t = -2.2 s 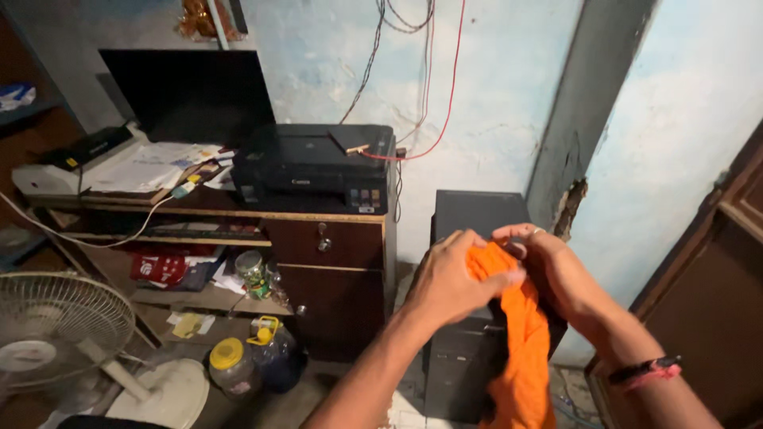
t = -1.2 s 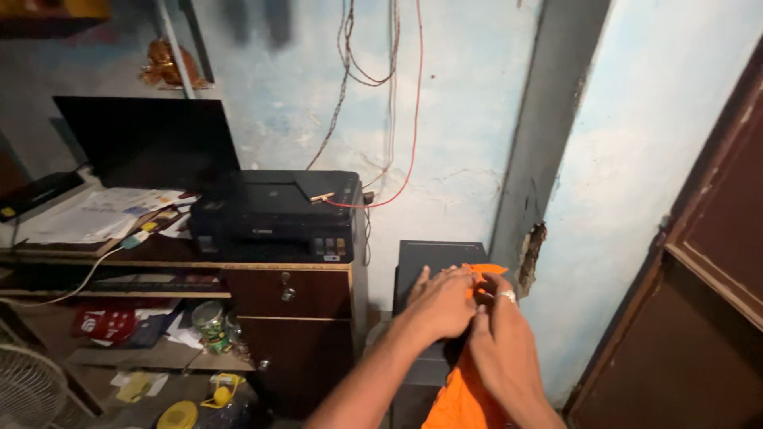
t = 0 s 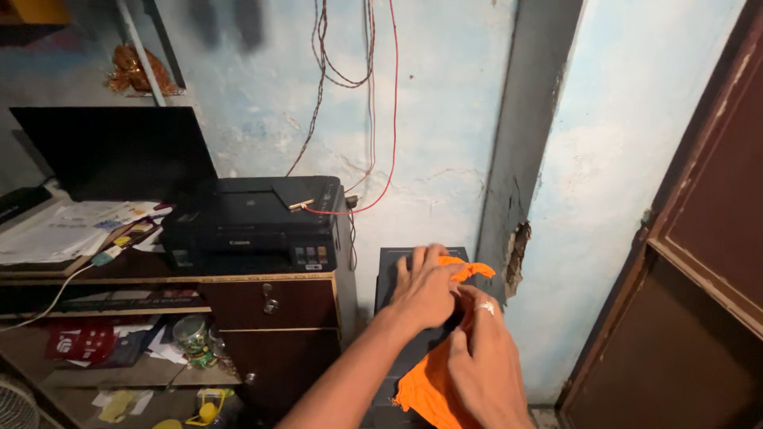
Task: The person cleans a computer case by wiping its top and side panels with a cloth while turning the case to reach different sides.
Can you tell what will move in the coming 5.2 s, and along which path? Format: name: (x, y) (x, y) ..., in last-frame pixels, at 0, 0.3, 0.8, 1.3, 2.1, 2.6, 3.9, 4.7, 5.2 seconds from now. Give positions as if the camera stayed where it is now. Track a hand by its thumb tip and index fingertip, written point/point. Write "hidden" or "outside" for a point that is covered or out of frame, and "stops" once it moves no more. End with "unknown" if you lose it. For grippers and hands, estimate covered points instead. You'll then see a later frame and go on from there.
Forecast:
orange cloth: (436, 363) (438, 365) (444, 388) (451, 395) (457, 380) (470, 370) (452, 384) (445, 394) (439, 407)
left hand: (453, 290)/(463, 267) (457, 283)/(458, 261) (464, 272)/(465, 256) (467, 278)/(464, 261) (471, 314)/(465, 288) (474, 282)/(467, 256) (381, 293)/(382, 274) (375, 274)/(384, 275) (379, 280)/(383, 271)
right hand: (464, 329)/(466, 287) (462, 329)/(464, 288) (461, 332)/(462, 294) (468, 326)/(469, 291) (482, 324)/(488, 282) (489, 313)/(495, 284) (423, 329)/(415, 293) (404, 354)/(434, 334) (418, 372)/(424, 340)

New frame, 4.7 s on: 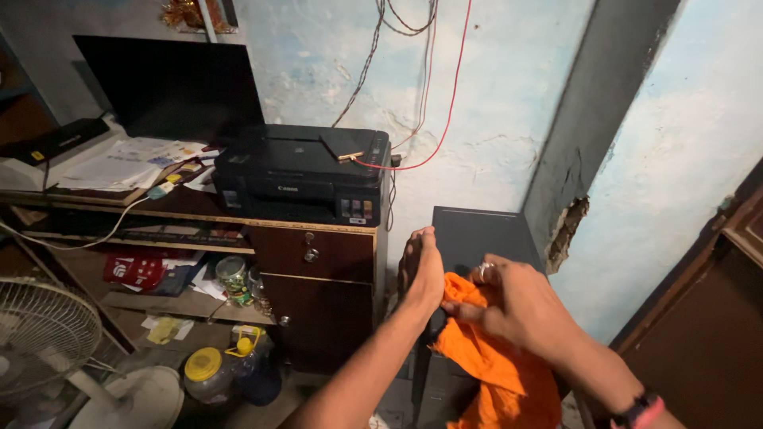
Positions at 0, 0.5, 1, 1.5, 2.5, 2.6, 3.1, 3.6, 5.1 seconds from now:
orange cloth: (495, 355) (487, 367) (480, 377) (512, 388) (574, 382) (570, 362) (575, 352) (540, 302) (509, 216)
left hand: (425, 230)/(431, 232) (428, 235)/(430, 227) (425, 242)/(425, 228) (429, 245)/(428, 229) (451, 274)/(454, 241) (449, 272)/(452, 240) (454, 272)/(459, 236) stops
right hand: (454, 311)/(487, 295) (468, 330)/(477, 300) (476, 317)/(473, 313) (480, 327)/(486, 313) (542, 283)/(555, 286) (534, 262)/(540, 259) (522, 261)/(553, 262) (565, 321)/(569, 293) (511, 216)/(533, 212)

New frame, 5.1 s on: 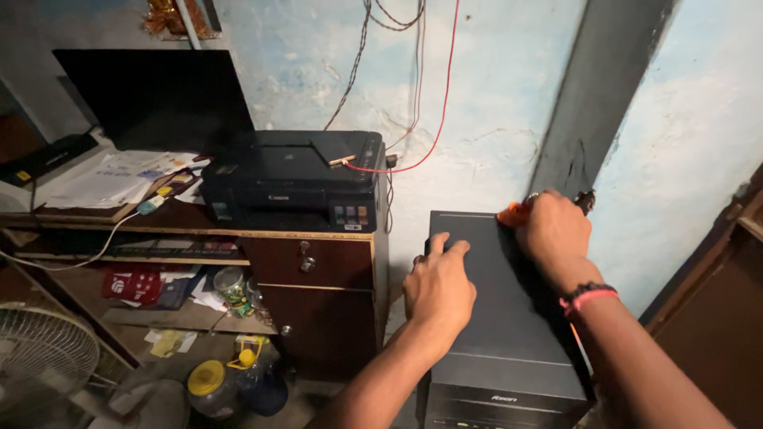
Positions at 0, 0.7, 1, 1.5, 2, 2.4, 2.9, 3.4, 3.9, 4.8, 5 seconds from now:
orange cloth: (513, 217) (513, 229) (501, 235) (510, 277) (521, 280) (517, 314) (533, 356) (524, 358) (501, 326) (508, 372) (516, 381)
left hand: (458, 285)/(462, 247) (455, 280)/(462, 244) (459, 281)/(465, 245) (503, 256)/(473, 228) (479, 264)/(484, 252) (494, 317)/(489, 309) (517, 393)/(524, 358) (503, 389)/(510, 356) (485, 355)/(481, 322) (495, 404)/(492, 377) (475, 400)/(491, 385)
right hand: (515, 218)/(538, 213) (516, 236)/(529, 223) (514, 243)/(517, 224) (512, 260)/(497, 243) (511, 313)/(512, 283) (537, 306)/(513, 296) (557, 291)/(523, 286) (542, 297)/(510, 292) (524, 292)/(503, 292) (502, 290)/(503, 303) (500, 287)/(502, 318)

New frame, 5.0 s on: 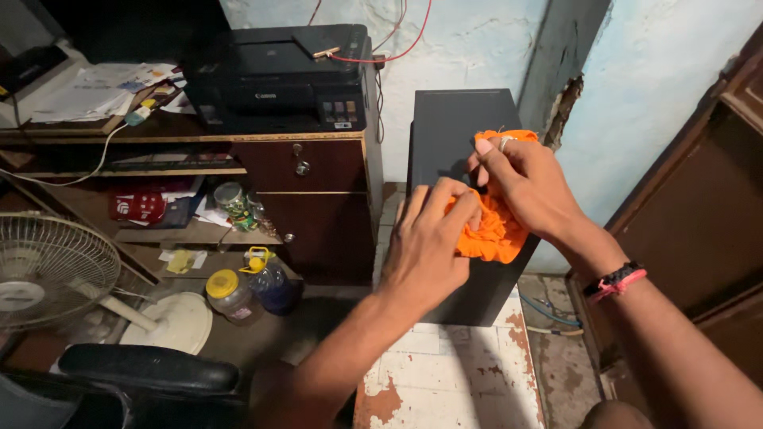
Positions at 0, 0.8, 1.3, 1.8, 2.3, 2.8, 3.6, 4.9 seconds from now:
orange cloth: (494, 224) (502, 221) (499, 220) (502, 220) (494, 226) (503, 228) (504, 228) (475, 226)
left hand: (457, 242)/(470, 224) (471, 236)/(484, 190) (475, 241)/(482, 189) (472, 240)/(484, 212) (457, 247)/(479, 223) (468, 254)/(478, 223) (469, 245)/(483, 222) (423, 253)/(446, 231)

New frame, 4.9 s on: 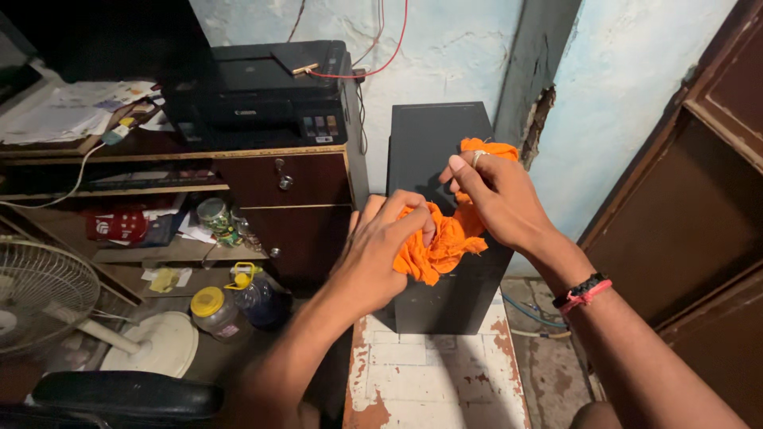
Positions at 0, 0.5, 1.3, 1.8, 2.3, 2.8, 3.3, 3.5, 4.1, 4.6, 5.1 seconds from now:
orange cloth: (447, 236) (441, 241) (398, 172) (528, 167) (474, 253) (407, 278) (410, 267) (420, 318) (423, 297) (435, 295) (435, 297)
left hand: (397, 264)/(419, 242) (396, 271)/(413, 248) (372, 184)/(362, 150) (466, 165)/(472, 141) (464, 151)/(452, 155) (460, 150)/(451, 154) (462, 149)/(453, 156) (461, 149)/(452, 156) (459, 153)/(452, 155) stops
right hand: (455, 160)/(450, 185) (455, 163)/(451, 178) (463, 165)/(461, 151) (533, 189)/(554, 139) (452, 286)/(455, 239) (418, 309)/(411, 271) (417, 301)/(415, 263) (415, 337)/(405, 310) (440, 311)/(429, 285) (450, 307)/(442, 282) (444, 308)/(441, 284)

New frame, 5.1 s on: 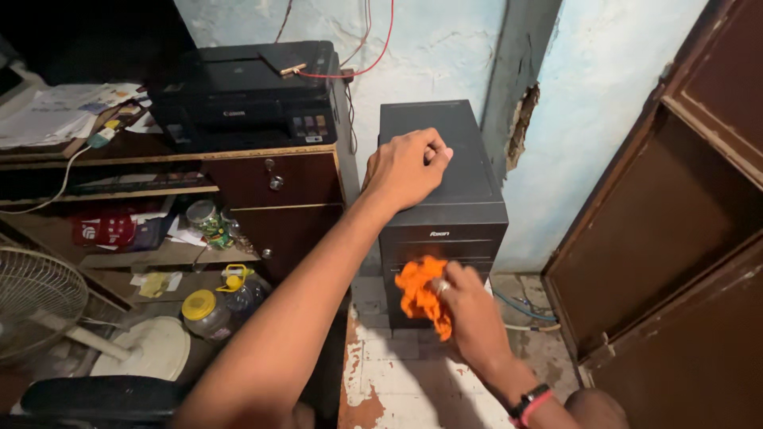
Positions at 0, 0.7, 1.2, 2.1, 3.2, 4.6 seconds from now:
orange cloth: (424, 291) (453, 293) (465, 291) (406, 318) (402, 306) (456, 216)
left hand: (449, 153)/(438, 154) (449, 156)/(438, 158) (448, 155)/(437, 157) (450, 154)/(439, 159) (448, 152)/(438, 156) (412, 155)/(421, 136)
right hand: (434, 301)/(430, 278) (451, 301)/(466, 280) (487, 280)/(489, 273) (411, 335)/(402, 305) (420, 323)/(410, 300) (431, 191)/(443, 155)

